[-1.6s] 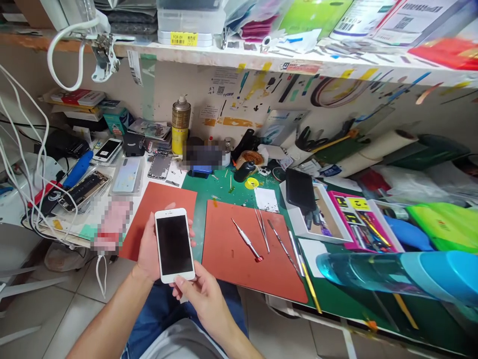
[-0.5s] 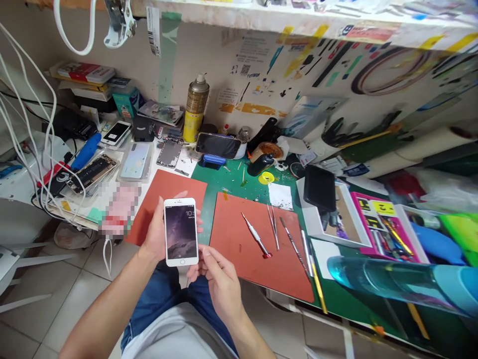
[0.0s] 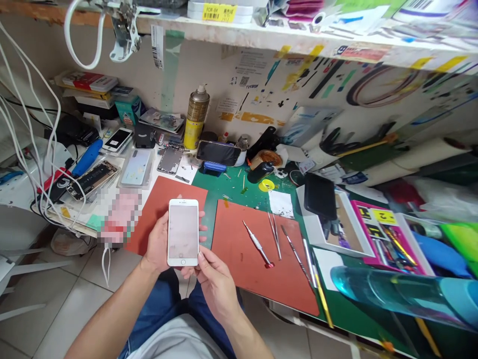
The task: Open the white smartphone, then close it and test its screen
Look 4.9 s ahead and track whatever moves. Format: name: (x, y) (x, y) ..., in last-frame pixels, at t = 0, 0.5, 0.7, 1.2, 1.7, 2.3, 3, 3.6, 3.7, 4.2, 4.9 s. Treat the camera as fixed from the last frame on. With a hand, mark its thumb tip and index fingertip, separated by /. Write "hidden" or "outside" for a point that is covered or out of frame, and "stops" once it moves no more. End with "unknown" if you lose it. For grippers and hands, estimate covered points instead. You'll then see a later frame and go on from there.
left hand: (171, 211)/(184, 198) (169, 208)/(180, 197) (169, 209)/(178, 196) (168, 212)/(178, 197) (168, 212)/(178, 197) (168, 212)/(190, 206) (168, 211)/(187, 203) (171, 209)/(179, 196) stops
right hand: (201, 253)/(187, 248) (186, 253)/(183, 242) (183, 255)/(183, 246) (184, 255)/(182, 249) (186, 258)/(181, 247) (189, 258)/(183, 244) stops

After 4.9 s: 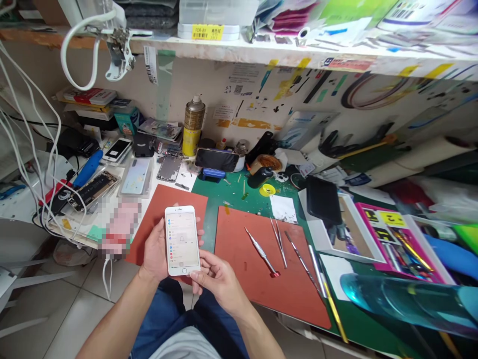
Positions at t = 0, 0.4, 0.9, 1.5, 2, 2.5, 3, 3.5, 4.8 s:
white smartphone: (182, 240) (188, 245) (190, 247) (188, 245) (187, 242) (187, 242) (187, 244) (187, 240) (188, 232)
left hand: (166, 218)/(179, 205) (169, 217)/(175, 206) (171, 218)/(176, 203) (169, 216)/(175, 204) (170, 216)/(175, 202) (169, 217)/(172, 202) (169, 217)/(174, 206) (169, 217)/(178, 205) (175, 221)/(195, 216)
right hand: (191, 272)/(185, 255) (199, 277)/(189, 260) (201, 279)/(191, 262) (198, 279)/(189, 259) (196, 276)/(188, 256) (196, 276)/(188, 256) (196, 278)/(188, 258) (197, 275)/(189, 255) (187, 280)/(186, 263)

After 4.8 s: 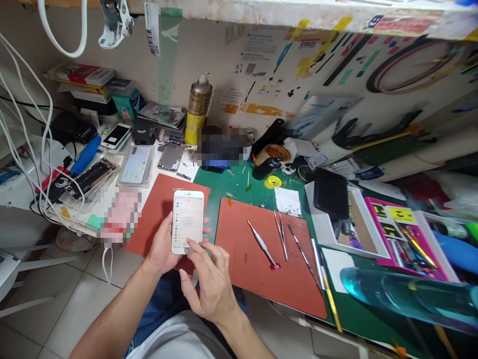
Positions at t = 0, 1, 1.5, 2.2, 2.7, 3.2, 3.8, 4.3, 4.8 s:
left hand: (174, 211)/(195, 206) (175, 213)/(196, 208) (175, 213)/(197, 210) (176, 216)/(201, 216) (176, 215)/(193, 208) (177, 216)/(202, 215) (177, 215)/(200, 213) (176, 215)/(196, 210) (177, 214)/(198, 209)
right hand: (186, 270)/(185, 254) (182, 266)/(188, 248) (197, 261)/(194, 253) (173, 249)/(174, 235) (188, 248)/(190, 233) (170, 250)/(173, 234) (181, 259)/(178, 247) (188, 247)/(188, 236) (205, 261)/(200, 257)

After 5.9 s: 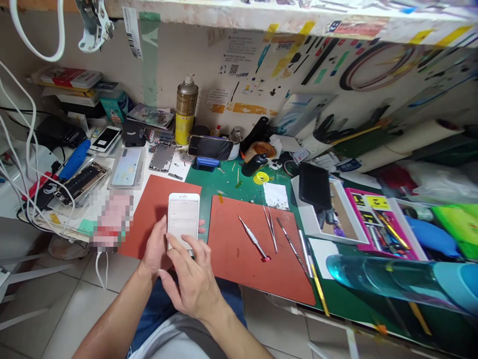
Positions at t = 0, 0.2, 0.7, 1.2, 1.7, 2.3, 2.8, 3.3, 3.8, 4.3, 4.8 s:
right hand: (166, 267)/(168, 252) (178, 262)/(176, 252) (191, 271)/(185, 258) (186, 263)/(184, 251) (194, 266)/(189, 256) (188, 268)/(184, 260) (184, 268)/(182, 255) (201, 267)/(197, 263) (190, 253)/(192, 237) (172, 254)/(174, 238) (194, 250)/(194, 239)

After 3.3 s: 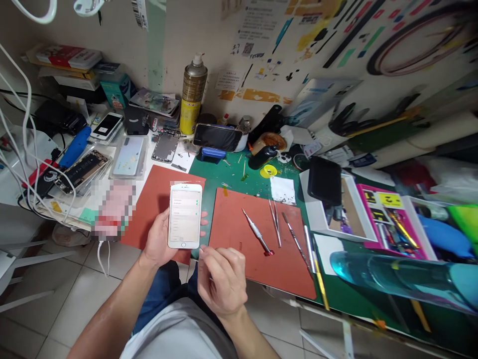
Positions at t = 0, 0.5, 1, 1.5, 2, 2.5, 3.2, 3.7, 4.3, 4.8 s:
right hand: (203, 259)/(199, 255) (192, 244)/(195, 229) (174, 245)/(176, 230) (196, 241)/(196, 231) (212, 242)/(210, 246) (198, 245)/(195, 235) (181, 248)/(180, 236) (190, 238)/(190, 228) (212, 243)/(210, 240) (204, 245)/(201, 238)

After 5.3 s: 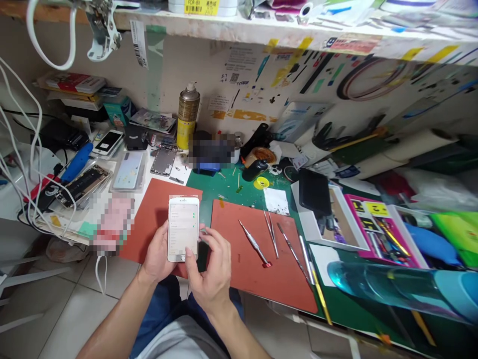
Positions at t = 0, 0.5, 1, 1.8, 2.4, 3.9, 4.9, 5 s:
white smartphone: (183, 229) (184, 230) (184, 230) (184, 229) (188, 230) (188, 235) stops
left hand: (170, 220)/(188, 215) (170, 222)/(188, 213) (171, 222)/(189, 214) (170, 222)/(191, 215) (167, 208)/(172, 196) (167, 217)/(169, 201) (166, 218)/(169, 205) (166, 217)/(169, 205)
right hand: (193, 250)/(200, 238) (186, 252)/(188, 238) (181, 251)/(181, 238) (181, 262)/(206, 239) (184, 257)/(209, 233) (184, 260)/(212, 240) (188, 265)/(211, 238) (187, 265)/(211, 238)

